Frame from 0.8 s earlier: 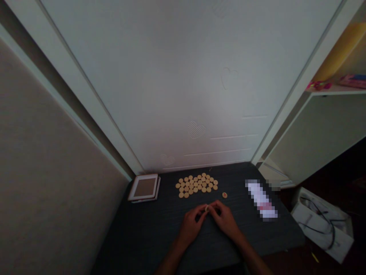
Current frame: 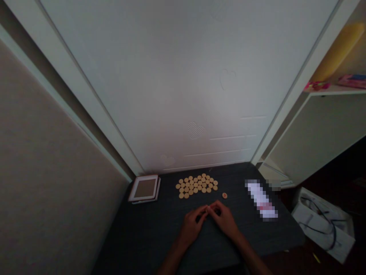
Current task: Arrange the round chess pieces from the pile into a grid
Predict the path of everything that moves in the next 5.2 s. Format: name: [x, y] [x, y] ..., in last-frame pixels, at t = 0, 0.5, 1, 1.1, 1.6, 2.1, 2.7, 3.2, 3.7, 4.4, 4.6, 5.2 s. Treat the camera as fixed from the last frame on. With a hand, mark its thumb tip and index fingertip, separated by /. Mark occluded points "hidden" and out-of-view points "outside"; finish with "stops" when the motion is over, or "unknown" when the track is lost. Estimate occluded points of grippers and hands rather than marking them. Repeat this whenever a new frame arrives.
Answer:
round wooden chess piece: [208, 209] [207, 207] [208, 207] [211, 207] [222, 197] stops
round wooden chess piece: [186, 196] [186, 196] [186, 196] [186, 196] [186, 196] [186, 196] [186, 196] [186, 195] [198, 209] [203, 212] stops
left hand: [206, 216]/[208, 207] [206, 213]/[208, 205] [205, 213]/[208, 206] [205, 213]/[208, 207] [206, 213]/[207, 208] [206, 213]/[208, 209] [204, 212]/[207, 208] [190, 206]/[191, 197] [197, 213]/[200, 209] [203, 215]/[205, 212] [203, 215]/[205, 211] [201, 212]/[203, 211]
right hand: [208, 209]/[209, 210] [208, 211]/[206, 204] [209, 213]/[207, 205] [212, 212]/[210, 203] [223, 201]/[222, 194] [221, 199]/[220, 194] [221, 201]/[221, 192] [209, 215]/[205, 207] [209, 215]/[205, 209] [207, 217]/[202, 212] [207, 215]/[203, 212] [205, 217]/[203, 210]

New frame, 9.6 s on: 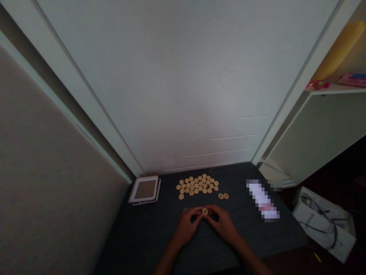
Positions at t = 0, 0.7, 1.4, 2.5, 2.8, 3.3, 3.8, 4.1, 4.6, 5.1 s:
round wooden chess piece: [205, 211] [230, 202] stops
round wooden chess piece: [181, 196] [181, 196] [181, 196] [188, 203] [201, 212] [203, 216] [204, 214] stops
left hand: [203, 216]/[205, 210] [203, 216]/[205, 213] [203, 216]/[205, 216] [189, 206]/[189, 203] [202, 214]/[202, 211] [205, 215]/[204, 216] [204, 213]/[205, 212] [204, 214]/[207, 210] [204, 216]/[205, 209] [204, 218]/[206, 210]
right hand: [205, 217]/[204, 210] [230, 207]/[229, 202] [229, 207]/[230, 201] [210, 216]/[206, 215] [207, 219]/[202, 213] [206, 219]/[204, 218] [205, 220]/[202, 212] [205, 219]/[202, 209] stops

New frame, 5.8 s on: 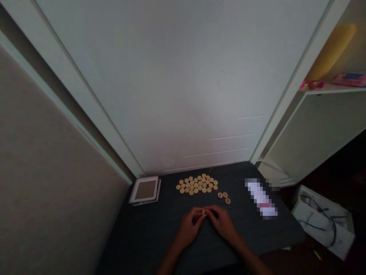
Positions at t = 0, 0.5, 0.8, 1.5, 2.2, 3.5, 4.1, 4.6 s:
round wooden chess piece: [204, 212] [204, 212] [204, 212] [205, 212] [205, 213] [223, 207] [222, 205] [222, 201]
right hand: [206, 211]/[203, 211] [206, 212]/[203, 209] [205, 213]/[203, 210] [206, 212]/[203, 211] [207, 211]/[203, 210] [225, 213]/[221, 203] stops

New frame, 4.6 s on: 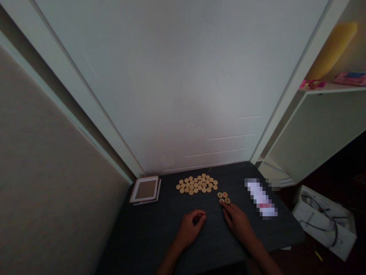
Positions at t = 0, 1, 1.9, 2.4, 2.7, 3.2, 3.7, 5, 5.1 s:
round wooden chess piece: [191, 192] [192, 193] [204, 215] [204, 214] stops
left hand: [206, 217]/[207, 216] [197, 205]/[200, 198] [204, 220]/[207, 218] [203, 214]/[205, 212] [202, 212]/[204, 212] [203, 215]/[209, 211] stops
right hand: [225, 212]/[220, 202] [222, 222]/[215, 216] [212, 225]/[207, 219] [206, 217]/[203, 214] [205, 218]/[202, 213] [205, 215]/[204, 208] [206, 212]/[204, 208] [206, 215]/[204, 211] [206, 215]/[204, 212]

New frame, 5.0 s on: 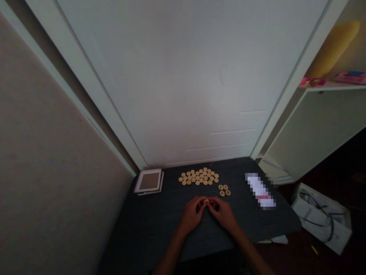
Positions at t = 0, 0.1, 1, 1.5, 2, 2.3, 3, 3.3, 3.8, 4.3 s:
round wooden chess piece: [206, 202] [207, 202] [207, 204] [207, 204] [207, 203] [208, 202] [229, 202] [230, 201] [230, 199] [229, 198]
right hand: [207, 204]/[206, 201] [207, 204]/[205, 201] [209, 205]/[206, 203] [208, 206]/[207, 202] [209, 205]/[207, 202] [208, 206]/[206, 200] [230, 203]/[229, 203] [230, 201]/[231, 200] stops

